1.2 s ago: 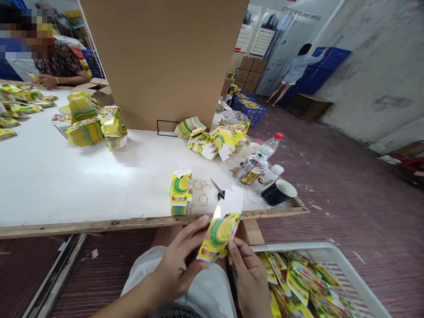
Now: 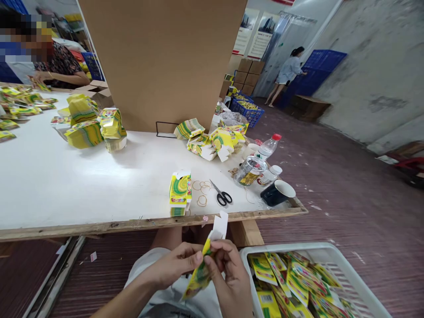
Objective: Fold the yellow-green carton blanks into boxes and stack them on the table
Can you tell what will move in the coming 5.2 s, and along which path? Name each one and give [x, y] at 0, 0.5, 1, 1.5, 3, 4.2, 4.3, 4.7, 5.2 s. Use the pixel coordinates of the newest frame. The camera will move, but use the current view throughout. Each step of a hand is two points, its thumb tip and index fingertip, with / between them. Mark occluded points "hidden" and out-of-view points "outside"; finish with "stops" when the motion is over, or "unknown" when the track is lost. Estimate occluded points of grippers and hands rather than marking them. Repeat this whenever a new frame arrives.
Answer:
yellow-green carton: [203, 268] [204, 254] [208, 273] [207, 258] hidden hidden hidden hidden hidden
yellow-green carton: [180, 187] [180, 187] [180, 187] [180, 187] [181, 187] [198, 257] [196, 263] [195, 267] [204, 255]
left hand: [204, 255]/[213, 267] [206, 240]/[211, 249] [209, 272]/[208, 243] [209, 256]/[211, 235] [174, 204]/[180, 200] [199, 244]/[206, 255] [196, 243]/[204, 252] [202, 249]/[212, 249] [207, 250]/[209, 247]
right hand: [210, 255]/[211, 246] [210, 249]/[208, 243] [222, 249]/[217, 246] [228, 247]/[218, 239] [264, 250]/[262, 248] [207, 249]/[208, 245] [207, 250]/[206, 249] [209, 249]/[204, 243] [211, 246]/[208, 247]

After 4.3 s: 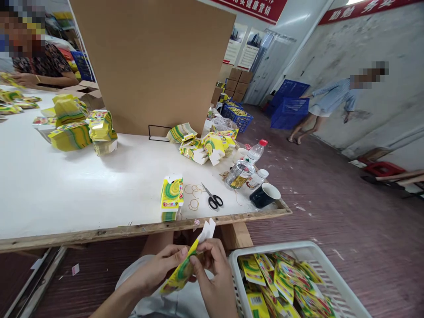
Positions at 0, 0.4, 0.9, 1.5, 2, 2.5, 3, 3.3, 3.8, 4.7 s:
yellow-green carton: [185, 267] [185, 271] [194, 259] [195, 257] [191, 244] [197, 280] [192, 262] [195, 266] [198, 265] [261, 273]
left hand: [186, 247]/[195, 256] [192, 252]/[202, 252] [198, 253]/[199, 250] [194, 251]/[188, 225] [188, 239]/[185, 214] [198, 271]/[194, 251] [195, 254]/[195, 236] [197, 257]/[198, 234] [199, 257]/[198, 233] [185, 226]/[188, 207]
right hand: [197, 254]/[196, 253] [199, 253]/[194, 246] [202, 249]/[198, 250] [273, 162]/[283, 160] [202, 235]/[203, 214] [210, 247]/[202, 259] [221, 252]/[204, 241] [210, 246]/[202, 239] [203, 247]/[200, 232] [278, 279]/[275, 276]

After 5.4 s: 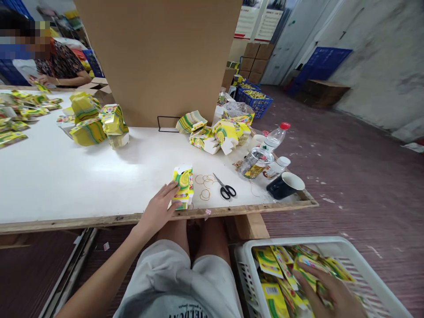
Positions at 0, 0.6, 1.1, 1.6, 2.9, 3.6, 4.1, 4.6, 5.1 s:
yellow-green carton: [183, 182] [213, 233] [206, 241] [202, 246] [212, 263] [211, 266] [210, 269] hidden hidden
yellow-green carton: hidden [182, 181] [182, 181] [182, 181] [182, 181] [182, 181] [182, 181] [183, 182] [227, 223]
left hand: [181, 199]/[183, 186] [205, 252]/[206, 227] [204, 246]/[208, 248] [203, 236]/[208, 242] [208, 257]/[211, 234] [208, 256]/[210, 232] [212, 249]/[219, 240] [179, 199]/[183, 185] [197, 258]/[214, 250]

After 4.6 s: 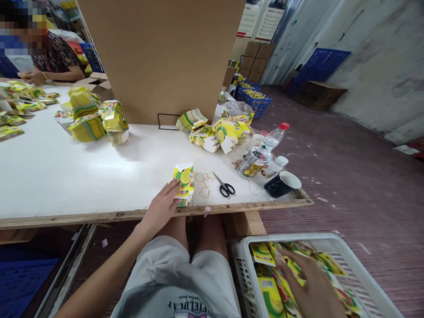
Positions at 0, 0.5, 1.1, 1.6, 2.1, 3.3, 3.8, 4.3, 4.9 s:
yellow-green carton: [184, 179] [228, 219] [205, 234] [196, 244] [205, 242] [215, 254] hidden hidden hidden
yellow-green carton: hidden [182, 178] [182, 178] [182, 178] [182, 178] [182, 178] [184, 180] [205, 224] [208, 235]
left hand: [180, 196]/[183, 183] [198, 253]/[215, 245] [203, 241]/[211, 236] [200, 227]/[206, 229] [204, 247]/[205, 217] [214, 251]/[218, 224] [172, 197]/[181, 194] [200, 229]/[206, 216] [205, 244]/[211, 245]
right hand: [279, 257]/[277, 249] [223, 228]/[217, 224] [210, 236]/[212, 225] [210, 237]/[211, 222] [216, 237]/[216, 219] [228, 237]/[224, 229] [225, 231]/[217, 230] [214, 233]/[217, 222] [212, 241]/[210, 231]

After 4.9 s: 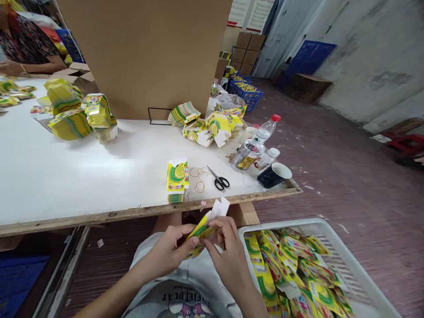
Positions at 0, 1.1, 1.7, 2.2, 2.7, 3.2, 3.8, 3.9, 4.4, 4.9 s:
yellow-green carton: [204, 230] [197, 237] [204, 258] [202, 241] [205, 247] [282, 248] [226, 236] [228, 235] hidden hidden
yellow-green carton: [177, 174] [177, 174] [177, 174] [177, 174] [177, 174] [177, 174] [177, 174] [177, 174] [177, 174] [206, 223]
left hand: [202, 238]/[207, 238] [199, 225]/[203, 228] [203, 254]/[204, 235] [202, 238]/[205, 221] [206, 241]/[205, 218] [187, 199]/[189, 184] [221, 237]/[226, 231] [218, 236]/[224, 224] [171, 190]/[177, 188] [200, 234]/[203, 217]
right hand: [209, 235]/[206, 225] [204, 230]/[202, 235] [214, 232]/[210, 239] [241, 226]/[221, 214] [209, 229]/[208, 218] [287, 239]/[285, 230] [229, 237]/[235, 237] [232, 236]/[235, 234] [250, 238]/[250, 233] [211, 231]/[211, 226]

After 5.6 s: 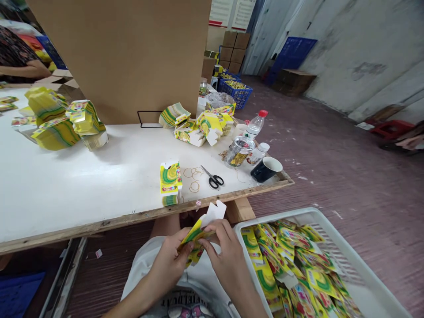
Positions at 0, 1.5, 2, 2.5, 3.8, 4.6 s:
yellow-green carton: [199, 233] [210, 236] [210, 236] [210, 230] [190, 244] [226, 232]
right hand: [206, 236]/[204, 232] [219, 234]/[218, 238] [216, 232]/[217, 231] [219, 231]/[228, 217] [198, 234]/[197, 221] [240, 234]/[234, 230]

